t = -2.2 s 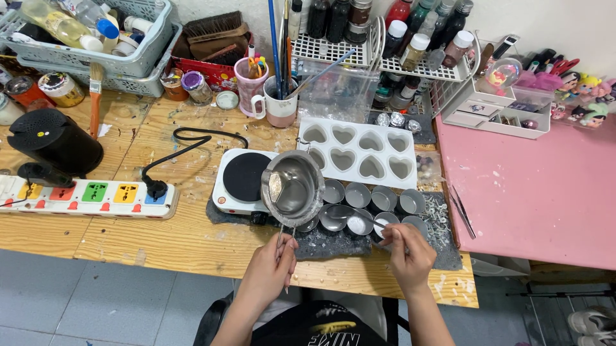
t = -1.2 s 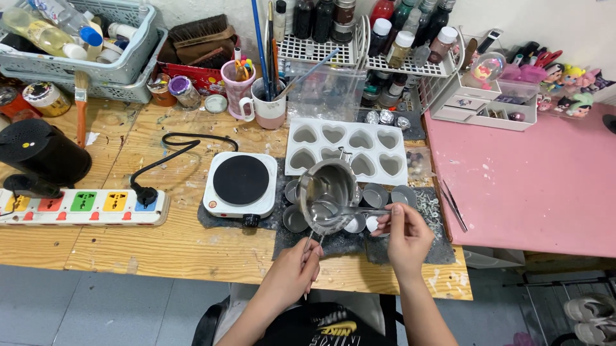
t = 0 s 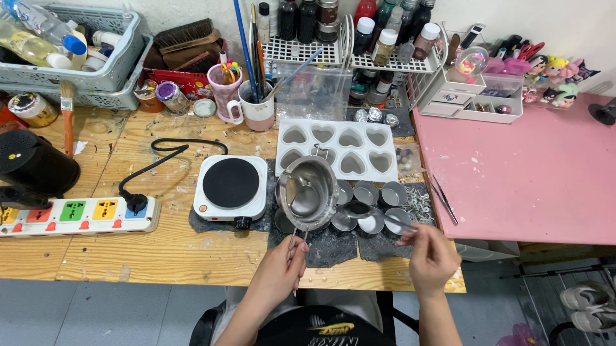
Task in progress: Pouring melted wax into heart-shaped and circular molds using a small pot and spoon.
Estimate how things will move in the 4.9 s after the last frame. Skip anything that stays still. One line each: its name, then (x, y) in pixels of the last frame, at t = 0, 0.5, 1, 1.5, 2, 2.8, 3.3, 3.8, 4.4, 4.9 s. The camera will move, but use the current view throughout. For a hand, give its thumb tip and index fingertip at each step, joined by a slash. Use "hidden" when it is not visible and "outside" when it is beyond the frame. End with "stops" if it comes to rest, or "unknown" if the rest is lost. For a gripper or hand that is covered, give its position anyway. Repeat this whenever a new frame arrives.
small steel melting pot: (308, 192) (343, 201) (352, 204) (330, 194) (334, 196) (381, 205) (376, 202) (362, 197) (357, 194) (379, 197)
metal spoon: (381, 216) (372, 212) (380, 218) (413, 222) (409, 223) (406, 223) (424, 223) (442, 230) (434, 233) (460, 234)
left hand: (304, 249)/(306, 253) (330, 257)/(329, 261) (337, 258)/(336, 263) (322, 250)/(323, 255) (325, 250)/(326, 257) (364, 256)/(360, 262) (360, 253)/(357, 259) (350, 251)/(347, 253) (345, 250)/(343, 253) (361, 245)/(354, 246)
right hand: (420, 228)/(413, 223) (407, 219)/(400, 213) (428, 213)/(415, 214) (460, 226)/(450, 222) (442, 238)/(436, 233) (448, 228)/(437, 226) (485, 230)/(473, 227) (482, 245)/(478, 238) (466, 254)/(461, 249) (515, 264)/(506, 255)

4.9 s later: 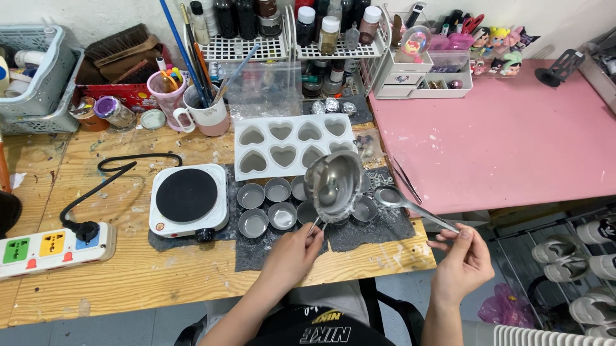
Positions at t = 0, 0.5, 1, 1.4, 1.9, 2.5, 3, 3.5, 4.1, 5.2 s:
small steel melting pot: (334, 185) (359, 182) (369, 181) (363, 183) (338, 185) (344, 189) (345, 190) (343, 186) (341, 184) (333, 179)
metal spoon: (416, 209) (415, 210) (418, 210) (414, 209) (392, 205) (377, 209) (372, 213) (371, 213) (381, 207) (345, 218)
left hand: (322, 235)/(317, 237) (340, 230)/(329, 230) (346, 231)/(333, 232) (341, 230)/(331, 230) (316, 234)/(306, 233) (313, 235)/(303, 233) (312, 233)/(302, 233) (311, 232)/(301, 229) (310, 232)/(298, 232) (319, 228)/(312, 229)
right hand: (466, 230)/(458, 222) (465, 232)/(457, 224) (459, 231)/(450, 224) (458, 229)/(449, 222) (437, 227)/(429, 219) (394, 226)/(391, 220) (374, 225)/(378, 219) (378, 232)/(376, 222) (397, 228)/(395, 223) (359, 239)/(352, 231)

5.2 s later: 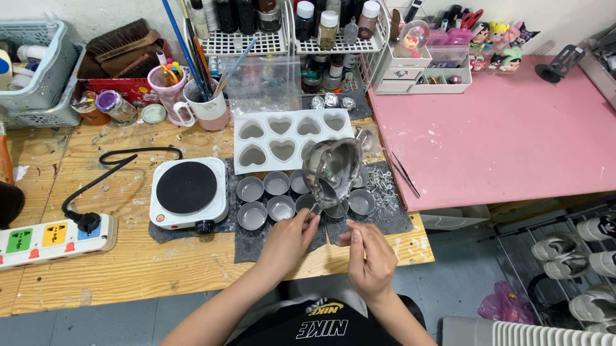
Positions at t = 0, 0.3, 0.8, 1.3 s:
small steel melting pot: (332, 172) (319, 165) (319, 176) (305, 164)
metal spoon: (343, 209) (339, 196) (340, 166) (330, 185)
left hand: (318, 220)/(310, 222) (311, 216)/(308, 224) (298, 223)/(294, 235) (295, 215)/(293, 225)
right hand: (357, 230)/(349, 222) (363, 215)/(355, 206) (366, 187)/(355, 176) (352, 203)/(347, 194)

